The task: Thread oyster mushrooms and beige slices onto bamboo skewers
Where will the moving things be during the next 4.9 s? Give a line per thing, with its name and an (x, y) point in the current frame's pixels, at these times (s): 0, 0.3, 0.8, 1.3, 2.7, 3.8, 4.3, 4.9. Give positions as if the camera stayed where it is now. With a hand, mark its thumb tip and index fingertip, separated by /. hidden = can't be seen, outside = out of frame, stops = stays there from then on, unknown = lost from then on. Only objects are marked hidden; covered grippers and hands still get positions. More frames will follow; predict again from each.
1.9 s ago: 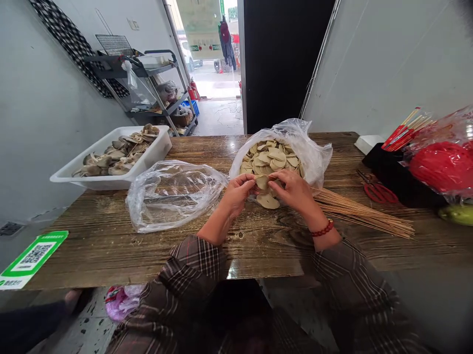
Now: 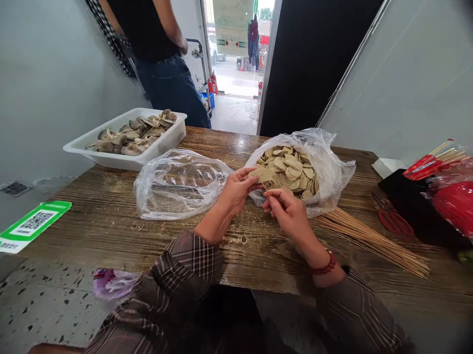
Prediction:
bamboo skewer: (288, 222) (284, 234) (287, 234) (289, 236) (291, 235) (286, 231) (289, 233) (283, 234)
beige oval slice: (262, 174) (259, 174) (260, 174) (264, 176) (266, 178) (265, 178) (265, 178) (265, 183)

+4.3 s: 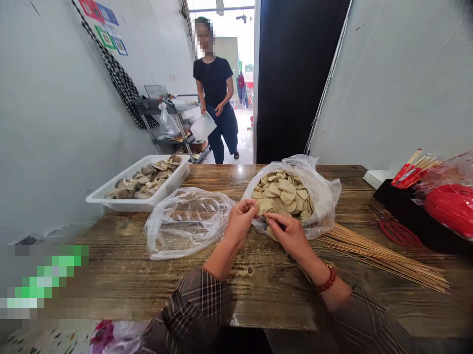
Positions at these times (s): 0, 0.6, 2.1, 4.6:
bamboo skewer: (293, 258) (288, 259) (280, 245) (302, 249)
beige oval slice: (264, 206) (265, 210) (257, 207) (280, 200)
right hand: (268, 220)/(262, 216) (265, 221)/(264, 228) (264, 224)/(258, 225) (283, 211)/(280, 212)

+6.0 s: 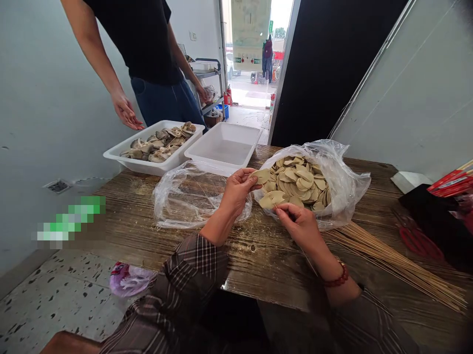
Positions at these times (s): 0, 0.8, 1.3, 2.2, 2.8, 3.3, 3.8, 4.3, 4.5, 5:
bamboo skewer: (300, 247) (299, 245) (299, 245) (297, 240) (301, 247) (297, 244) (296, 242) (281, 226) stops
beige oval slice: (271, 199) (273, 198) (274, 197) (272, 197) (273, 196) (274, 196) (273, 194) (261, 189) (261, 189) (265, 194)
beige oval slice: (262, 176) (265, 177) (266, 180) (263, 182) (266, 181) (269, 184) (273, 185) (262, 178) (262, 179) (265, 183)
left hand: (262, 177)/(256, 174) (265, 181)/(263, 178) (266, 181)/(260, 178) (261, 178)/(256, 179) (267, 181)/(262, 180) (271, 186)/(268, 177) (270, 180)/(275, 181) (257, 175)/(262, 173) (259, 176)/(263, 174) (265, 179)/(269, 180)
right hand: (277, 211)/(273, 213) (278, 209)/(274, 212) (278, 208)/(274, 211) (278, 210)/(272, 209) (279, 208)/(273, 208) (278, 206)/(274, 210) (277, 206)/(273, 209) (273, 209)/(266, 206) stops

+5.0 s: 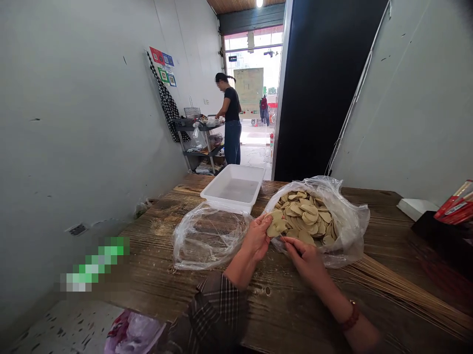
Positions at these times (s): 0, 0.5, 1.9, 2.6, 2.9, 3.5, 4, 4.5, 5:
bamboo skewer: (299, 265) (303, 266) (335, 264) (338, 266) (338, 262) (327, 282) (327, 281) (324, 279) (318, 274)
beige oval slice: (276, 229) (285, 230) (311, 221) (313, 223) (316, 219) (297, 240) (296, 238) (296, 240) (293, 240)
beige oval slice: (276, 218) (283, 220) (309, 212) (310, 214) (312, 210) (286, 232) stops
beige oval slice: hidden hidden hidden (293, 238) (286, 210) (273, 211) stops
left hand: (275, 215)/(279, 215) (280, 217)/(284, 216) (290, 244)/(293, 239) (294, 242)/(294, 243) (286, 213)/(279, 212) (276, 213)/(272, 209) (274, 214)/(270, 209) (275, 215)/(270, 210) (275, 217)/(272, 215)
right hand: (286, 244)/(279, 241) (289, 241)/(285, 245) (319, 233)/(312, 232) (323, 234)/(315, 234) (324, 233)/(316, 233) (306, 250)/(300, 250) (306, 252)/(300, 251) stops

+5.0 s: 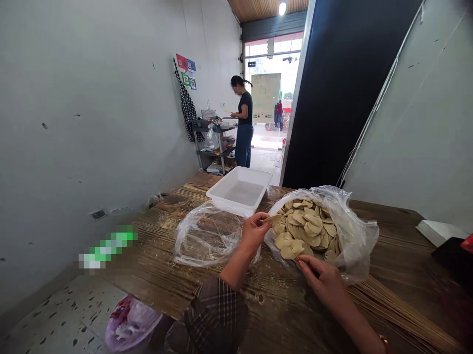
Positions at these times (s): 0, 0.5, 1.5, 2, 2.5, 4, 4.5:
bamboo skewer: (314, 289) (315, 288) (325, 299) (323, 296) (322, 297) (316, 291) (320, 292)
beige oval slice: (274, 218) (274, 220) (279, 221) (277, 223) (276, 223) (278, 224) (286, 226)
left hand: (275, 223)/(272, 221) (275, 225)/(274, 224) (276, 221)/(273, 219) (276, 221)/(273, 221) (274, 220)/(271, 220) (278, 224)/(274, 224) (285, 226)/(280, 225)

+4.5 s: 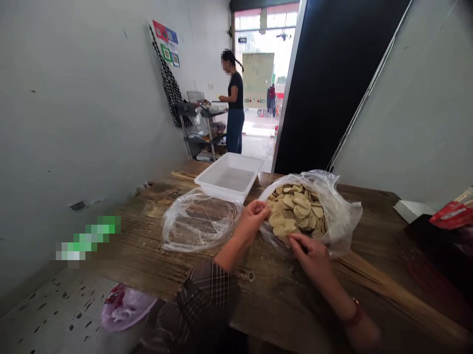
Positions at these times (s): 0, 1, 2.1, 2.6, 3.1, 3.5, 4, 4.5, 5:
bamboo skewer: (305, 266) (306, 269) (295, 263) (294, 261) (297, 261) (305, 266) (324, 263) (320, 256) (316, 258)
beige oval slice: (285, 228) (284, 228) (274, 224) (276, 225) (280, 227) (286, 228) (305, 213) (301, 213) (298, 217)
beige oval slice: (278, 220) (279, 220) (270, 217) (272, 217) (276, 219) (283, 221) (302, 205) (301, 205) (295, 209)
beige oval slice: (274, 208) (273, 210) (267, 208) (268, 208) (272, 211) (279, 215) (296, 200) (297, 198) (291, 202)
left hand: (274, 208)/(268, 208) (275, 208)/(278, 208) (267, 203)/(271, 203) (271, 205)/(274, 204) (276, 209)/(279, 208) (281, 209)/(284, 210) (279, 208)/(283, 209) (285, 238)/(291, 234) (286, 243)/(290, 238)
right hand: (291, 239)/(286, 239) (290, 241)/(284, 238) (285, 242)/(277, 239) (286, 242)/(279, 237) (288, 239)/(281, 237) (290, 237)/(284, 238) (310, 228)/(303, 227) (310, 227)/(303, 226) (306, 230)/(300, 228)

